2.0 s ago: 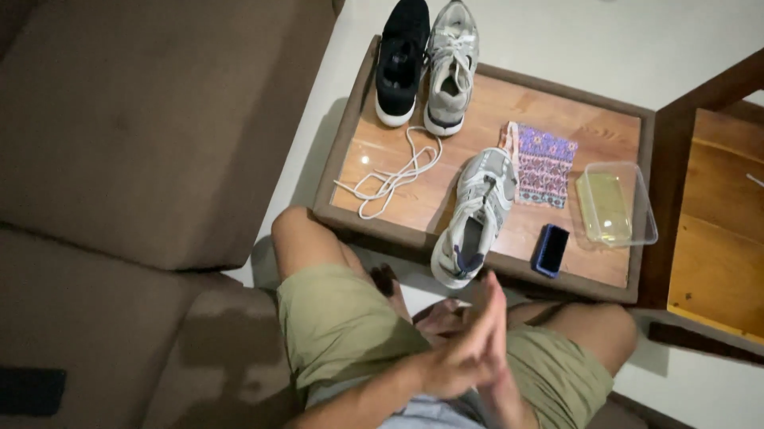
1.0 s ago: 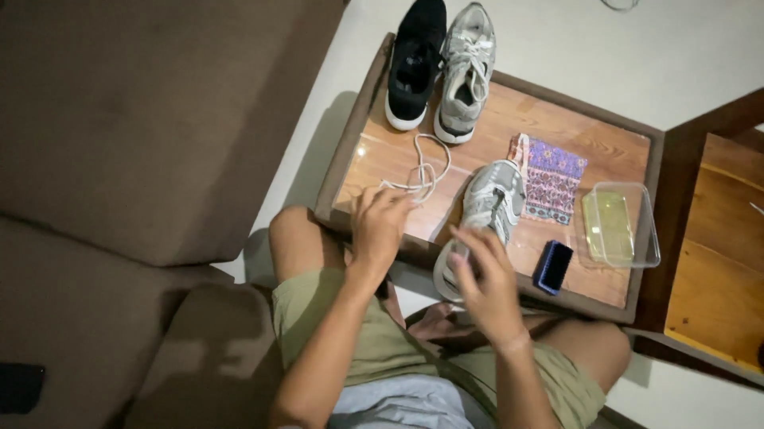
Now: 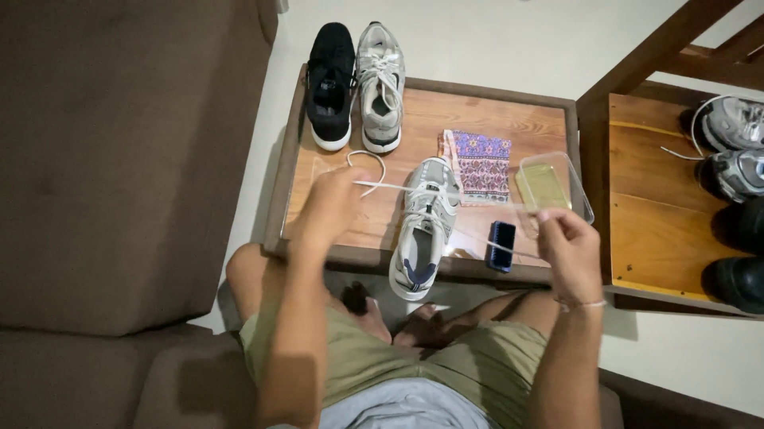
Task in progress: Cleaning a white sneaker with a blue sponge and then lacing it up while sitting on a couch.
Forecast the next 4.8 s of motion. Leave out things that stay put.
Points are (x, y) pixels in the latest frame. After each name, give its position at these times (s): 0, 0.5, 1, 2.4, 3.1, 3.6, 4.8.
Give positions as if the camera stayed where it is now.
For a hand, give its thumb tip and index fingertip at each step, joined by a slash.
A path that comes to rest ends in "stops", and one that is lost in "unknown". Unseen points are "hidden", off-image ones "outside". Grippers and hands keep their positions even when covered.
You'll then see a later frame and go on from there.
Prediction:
white shoelace: (412, 191) (404, 202) (435, 211) (332, 199) (332, 198) (335, 198) (441, 198)
left hand: (356, 190)/(373, 180) (285, 163)/(305, 166) (301, 175)/(318, 162) (447, 185)/(442, 188) (447, 195)/(444, 203) (444, 193)/(445, 198) (431, 203)/(449, 183)
right hand: (540, 218)/(529, 214) (631, 255)/(628, 246) (709, 284)/(711, 281) (446, 194)/(453, 193) (458, 193)/(454, 190) (456, 190)/(455, 187) outside

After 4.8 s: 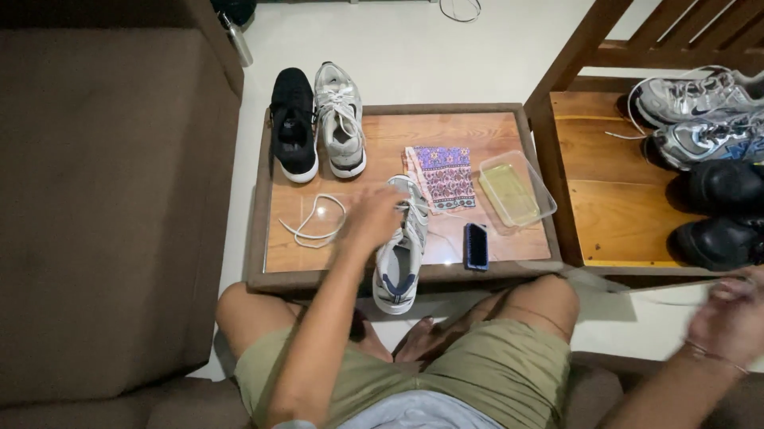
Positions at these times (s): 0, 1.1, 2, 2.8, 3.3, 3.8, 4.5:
white shoelace: (412, 214) (382, 212) hidden (468, 248) (466, 248) (465, 247) (302, 217)
left hand: (394, 219)/(408, 199) (289, 244)/(286, 235) (353, 221)/(353, 212) (376, 210)/(376, 210) (377, 212)/(380, 209) (384, 205)/(383, 201) (43, 253)/(37, 255)
right hand: (736, 282)/(745, 282) (510, 249)/(522, 235) unknown

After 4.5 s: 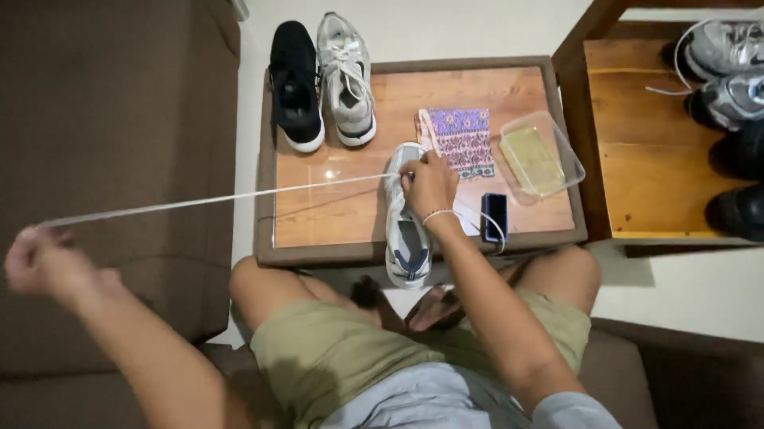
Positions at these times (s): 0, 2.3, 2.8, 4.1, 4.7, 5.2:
white shoelace: (310, 186) (462, 206) (423, 183) (413, 178) (420, 179) (420, 175)
left hand: (44, 230)/(39, 233) (418, 191)/(402, 174) (416, 187)/(408, 181) (375, 164)/(370, 157) (405, 180)/(401, 183) (398, 178)/(399, 175)
right hand: (407, 175)/(402, 174) (702, 171)/(702, 181) (471, 189)/(470, 180) (420, 199)/(421, 192) (447, 187)/(448, 181) (465, 185)/(470, 182)

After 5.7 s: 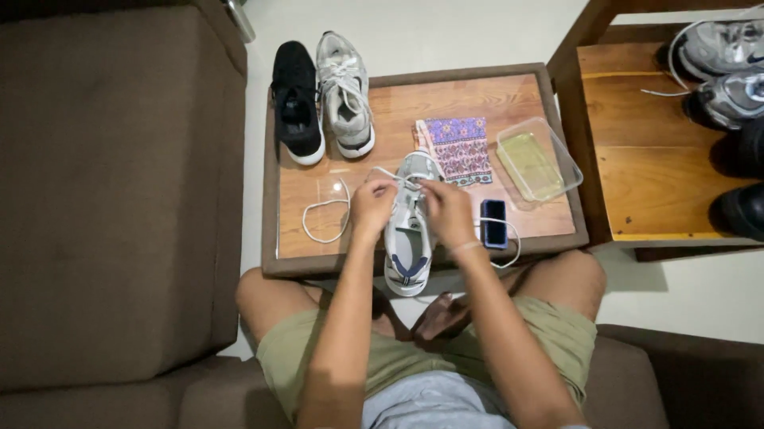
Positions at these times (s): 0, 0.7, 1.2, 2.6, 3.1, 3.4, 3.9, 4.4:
white shoelace: (411, 181) (394, 179) (411, 185) (401, 178) (346, 175) (305, 172) (368, 210) (364, 221)
left hand: (395, 186)/(397, 182) (391, 185)/(395, 182) (387, 181)/(388, 179) (384, 153)/(381, 162) (192, 118)/(217, 112) (196, 96)/(232, 99) (350, 229)/(347, 215) (369, 229)/(358, 216)
right hand: (425, 191)/(423, 185) (404, 186)/(402, 186) (385, 216)/(400, 206) (434, 213)/(438, 205) (425, 195)/(423, 194) (429, 184)/(424, 182) stops

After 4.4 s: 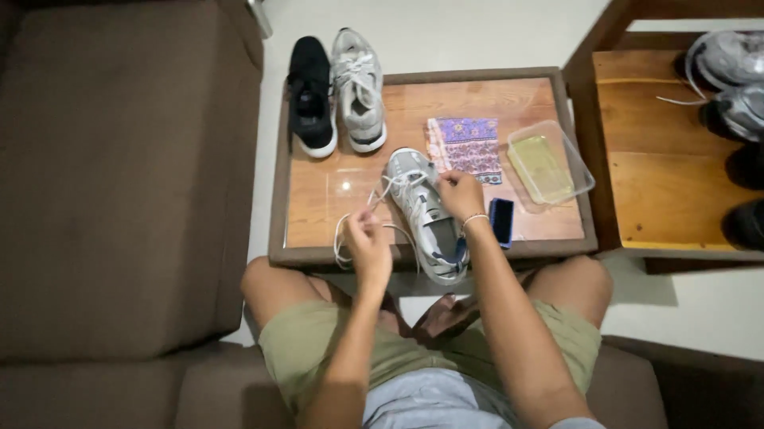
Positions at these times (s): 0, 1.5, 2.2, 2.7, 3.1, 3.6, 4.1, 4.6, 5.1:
white shoelace: (374, 212) (354, 223) (359, 215) (358, 217) (353, 222) (518, 195) (508, 214) (484, 219) (426, 183)
left hand: (378, 221)/(368, 208) (424, 181)/(423, 185) (426, 183)/(425, 186) (426, 183)/(426, 187) (430, 190)/(422, 177) (414, 190)/(408, 162) (417, 188)/(409, 170) (404, 200)/(400, 199) (435, 195)/(409, 189)
right hand: (439, 179)/(436, 179) (437, 178)/(436, 178) (437, 178)/(435, 177) (441, 173)/(435, 173) (441, 179)/(438, 180) (700, 226)/(699, 227) outside (432, 197)/(430, 184) (447, 182)/(437, 175)

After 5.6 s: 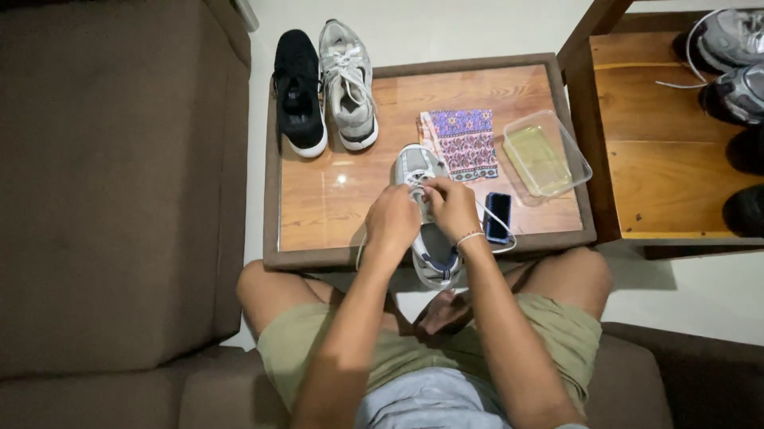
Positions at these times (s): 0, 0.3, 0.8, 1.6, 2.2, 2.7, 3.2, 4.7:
white shoelace: (481, 214) (486, 217) (482, 216) (485, 222) (417, 185) (340, 206) (375, 237) (341, 173)
left hand: (408, 203)/(410, 193) (396, 205)/(401, 190) (399, 204)/(403, 188) (409, 190)/(406, 186) (383, 192)/(385, 189) (83, 279)/(79, 277) (372, 312)/(380, 303) (111, 123)/(117, 127)
right hand: (426, 188)/(420, 187) (422, 188)/(418, 187) (417, 192)/(412, 188) (424, 210)/(420, 191) (427, 197)/(425, 188) (440, 196)/(439, 177) (445, 192)/(443, 185) (456, 192)/(447, 181)

